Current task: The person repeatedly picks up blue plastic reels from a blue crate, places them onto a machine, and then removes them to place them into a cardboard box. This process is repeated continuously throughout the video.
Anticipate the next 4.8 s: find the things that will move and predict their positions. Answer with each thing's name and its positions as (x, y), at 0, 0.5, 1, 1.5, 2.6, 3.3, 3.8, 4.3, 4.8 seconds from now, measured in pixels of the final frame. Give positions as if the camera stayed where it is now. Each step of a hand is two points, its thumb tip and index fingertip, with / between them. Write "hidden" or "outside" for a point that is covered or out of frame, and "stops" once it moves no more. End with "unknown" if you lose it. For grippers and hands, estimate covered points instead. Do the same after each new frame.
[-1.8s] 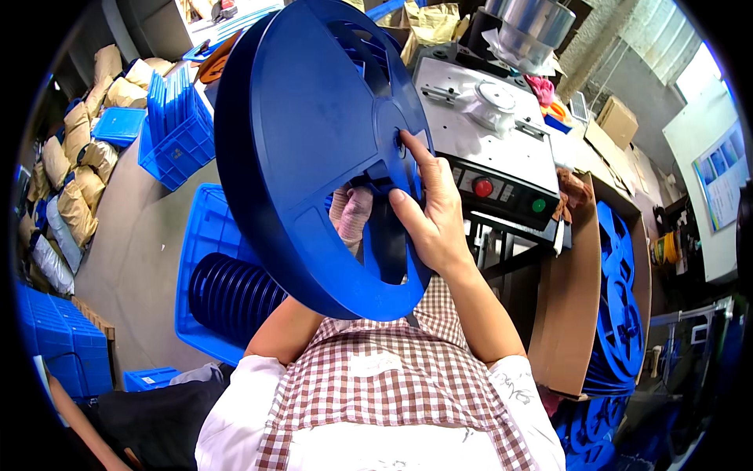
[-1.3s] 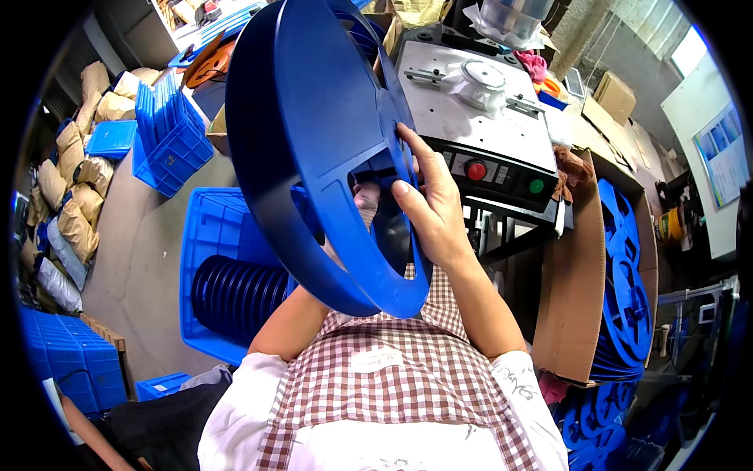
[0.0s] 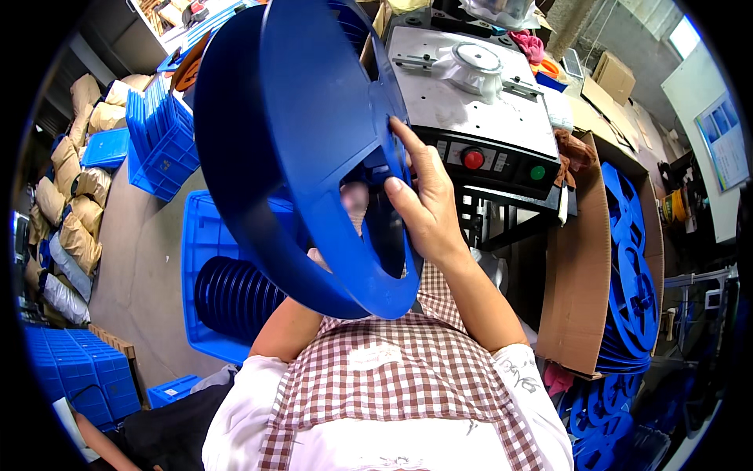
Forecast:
blue plastic reel half: (359, 147) (352, 152) (352, 152) (351, 152) (462, 112) (471, 60) (481, 57) stops
blue plastic reel half: (265, 159) (283, 170) (276, 170) (283, 170) (448, 128) (468, 76) (477, 72) stops
left hand: (345, 190)/(340, 148) (360, 193)/(343, 153) (351, 194)/(343, 155) (357, 188)/(342, 153) (403, 128)/(407, 102) (412, 75)/(422, 59) (379, 151)/(355, 114) (380, 156)/(363, 124) (372, 223)/(380, 203)
right hand: (381, 184)/(394, 123) (379, 190)/(391, 126) (378, 188)/(389, 126) (379, 187)/(388, 126) (479, 153)/(480, 97) (476, 64)/(484, 44) (553, 154)/(567, 142) (536, 182)/(553, 168) (638, 265)/(650, 257)

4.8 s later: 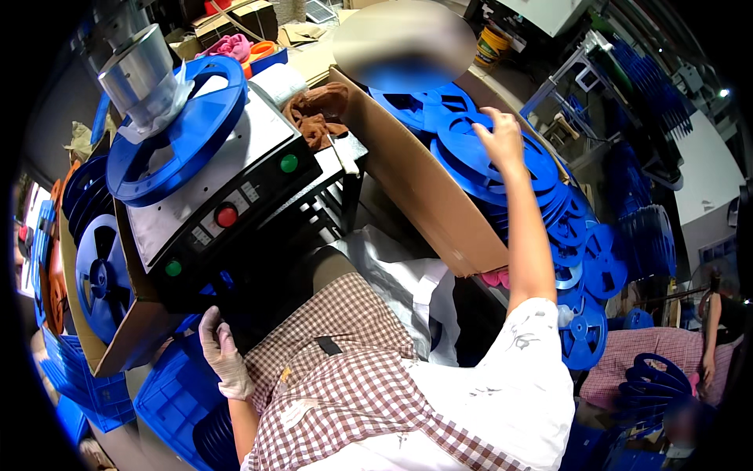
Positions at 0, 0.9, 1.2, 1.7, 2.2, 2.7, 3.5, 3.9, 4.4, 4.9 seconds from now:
blue plastic reel half: (177, 127) (177, 127) (177, 127) (177, 127) (177, 127) (152, 134) (157, 439) (168, 439) hidden hidden
blue plastic reel half: (184, 139) (184, 139) (184, 139) (184, 139) (184, 139) (164, 145) (169, 432) (179, 432) hidden hidden
blue plastic reel half: (497, 155) (539, 84) (362, 172) (248, 156) (395, 222) (397, 202) (179, 295) (177, 306) (187, 288) (304, 241)
left hand: (224, 326)/(213, 308) (282, 278)/(266, 240) (266, 262)/(294, 231) (212, 274)/(228, 253) (336, 290)/(347, 277) (151, 176)/(140, 166) (167, 451)/(162, 446) (175, 446)/(172, 444) (123, 388)/(112, 378) (123, 287)/(118, 242)
right hand: (475, 131)/(481, 113) (541, 105)/(531, 85) (423, 175)/(395, 156) (455, 209)/(454, 176) (479, 219)/(405, 244) (457, 238)/(392, 220) (247, 293)/(209, 270) (245, 297)/(208, 273) (258, 283)/(224, 291) (372, 267)/(291, 256)

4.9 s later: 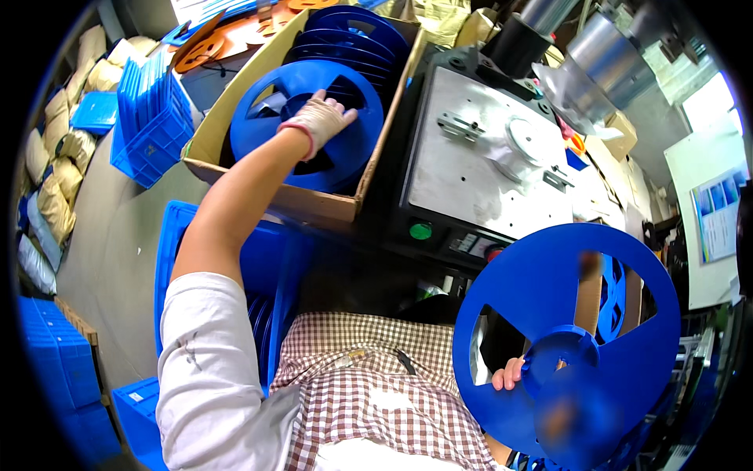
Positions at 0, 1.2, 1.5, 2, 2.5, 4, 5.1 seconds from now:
blue plastic reel half: (565, 356) (559, 386) (544, 374) (554, 353) (346, 297) (407, 283) (523, 132)
blue plastic reel half: (306, 120) (447, 356) (444, 362) (379, 328) (283, 302) (334, 291) (515, 147)
left hand: (314, 141)/(355, 111) (384, 349)/(391, 328) (308, 385)/(299, 360) (308, 323)/(346, 291) (334, 323)/(330, 269) (407, 325)/(395, 267) (463, 145)/(472, 124)
right hand: (566, 395)/(532, 342) (555, 429)/(518, 420) (556, 423)/(509, 425) (535, 398)/(499, 340) (368, 339)/(400, 258) (417, 335)/(448, 255) (520, 138)/(532, 111)

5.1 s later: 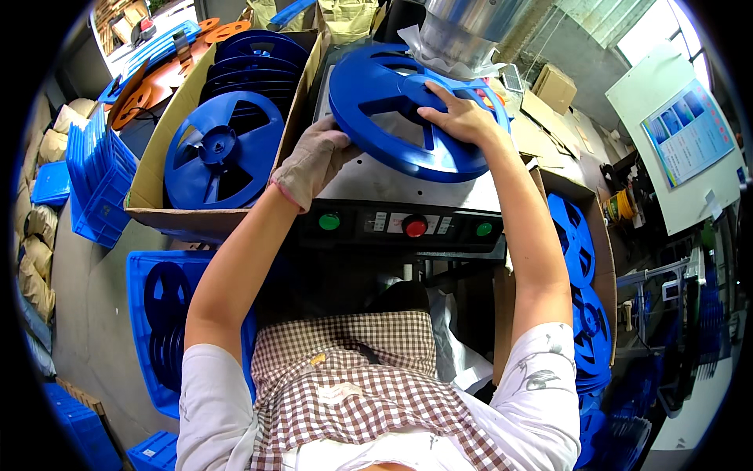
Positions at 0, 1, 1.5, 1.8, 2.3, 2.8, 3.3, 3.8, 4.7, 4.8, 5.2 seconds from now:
blue plastic reel half: (421, 104) (424, 104) (424, 104) (424, 104) (424, 104) (424, 104) (428, 101) (371, 137) (158, 296) (158, 299) (170, 305)
blue plastic reel half: (418, 121) (418, 121) (418, 121) (418, 121) (418, 121) (418, 121) (423, 121) (365, 176) (168, 297) (168, 300) hidden
blue plastic reel half: (571, 238) (571, 238) (568, 238) (558, 231) (624, 251) (487, 288) (528, 319) (538, 325) (484, 269) (487, 270) (460, 268)
left hand: (354, 133)/(363, 110) (304, 214)/(286, 179) (283, 264)/(277, 233) (263, 302)/(262, 277) (454, 336)/(490, 292) (404, 270)/(402, 274) (425, 169)/(425, 129) (283, 177)/(311, 144) (144, 305)/(141, 302) (146, 306)/(142, 302) (138, 258)/(129, 240)
right hand: (420, 110)/(433, 81) (476, 231)/(499, 216) (589, 267)/(598, 261) (556, 245)/(581, 240) (633, 281)/(612, 259) (504, 339)/(465, 320) (547, 362)/(504, 333) (551, 371)/(507, 338) (504, 336)/(420, 313) (508, 337)/(426, 313) (488, 329)/(412, 302)

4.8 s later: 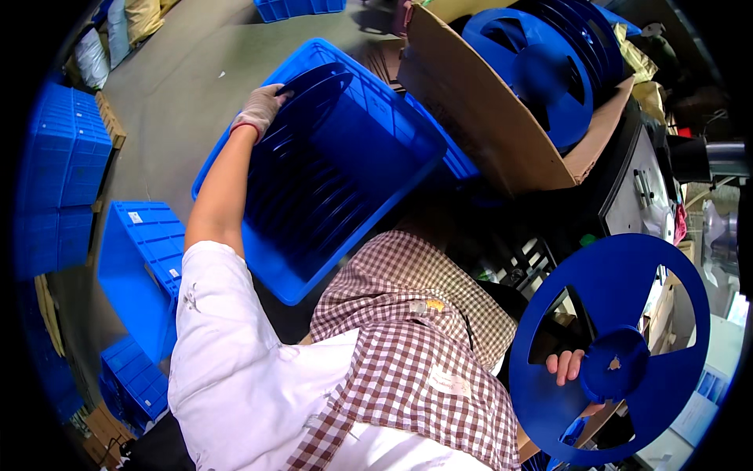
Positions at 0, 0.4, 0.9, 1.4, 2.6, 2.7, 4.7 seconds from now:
blue plastic reel half: (308, 97) (333, 117) stops
blue plastic reel half: (612, 357) (606, 338) (602, 388) (605, 380) (607, 389) (602, 386) (593, 302)
blue plastic reel half: (532, 75) (532, 75) (529, 74) (520, 69) (577, 340) (567, 337) (545, 243)
left hand: (290, 91)/(286, 84) (389, 53)/(402, 30) (519, 83)/(525, 42) (501, 4)/outside (557, 386)/(552, 360) (580, 335)/(558, 356) (530, 314)/(550, 277)
right hand: (603, 406)/(589, 356) (597, 392)/(585, 340) (583, 420)/(582, 371) (589, 417)/(590, 367) (571, 409)/(577, 362) (556, 416)/(566, 358) (578, 341)/(608, 295)

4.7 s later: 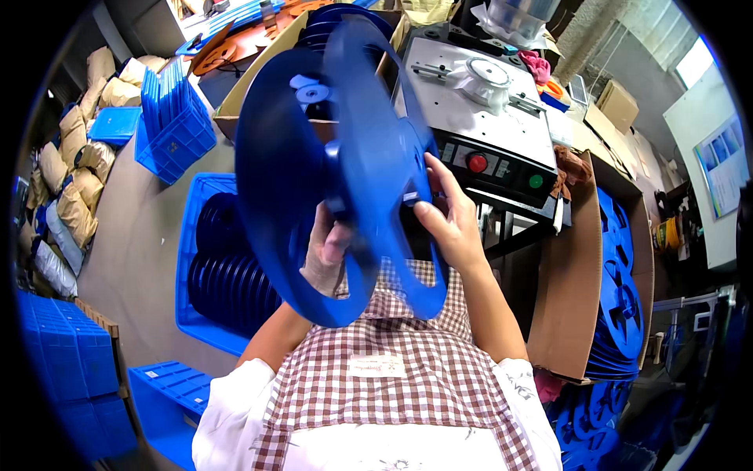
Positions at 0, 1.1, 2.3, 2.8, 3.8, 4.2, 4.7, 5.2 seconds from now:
blue plastic reel half: (388, 171) (383, 170) (397, 156) (409, 154) (425, 155) (465, 152) (443, 151) (437, 152)
blue plastic reel half: (308, 177) (312, 169) (325, 159) (332, 152) (346, 148) (389, 152) (376, 148) (372, 147)
left hand: (341, 224)/(358, 192) (360, 205)/(353, 171) (390, 199)/(370, 158) (399, 187)/(374, 154) (410, 199)/(401, 161) (425, 201)/(417, 166) (425, 195)/(412, 154) (425, 200)/(415, 164)
right hand: (413, 207)/(428, 156) (399, 208)/(416, 158) (417, 195)/(435, 145) (430, 187)/(446, 145) (434, 186)/(447, 137) stops

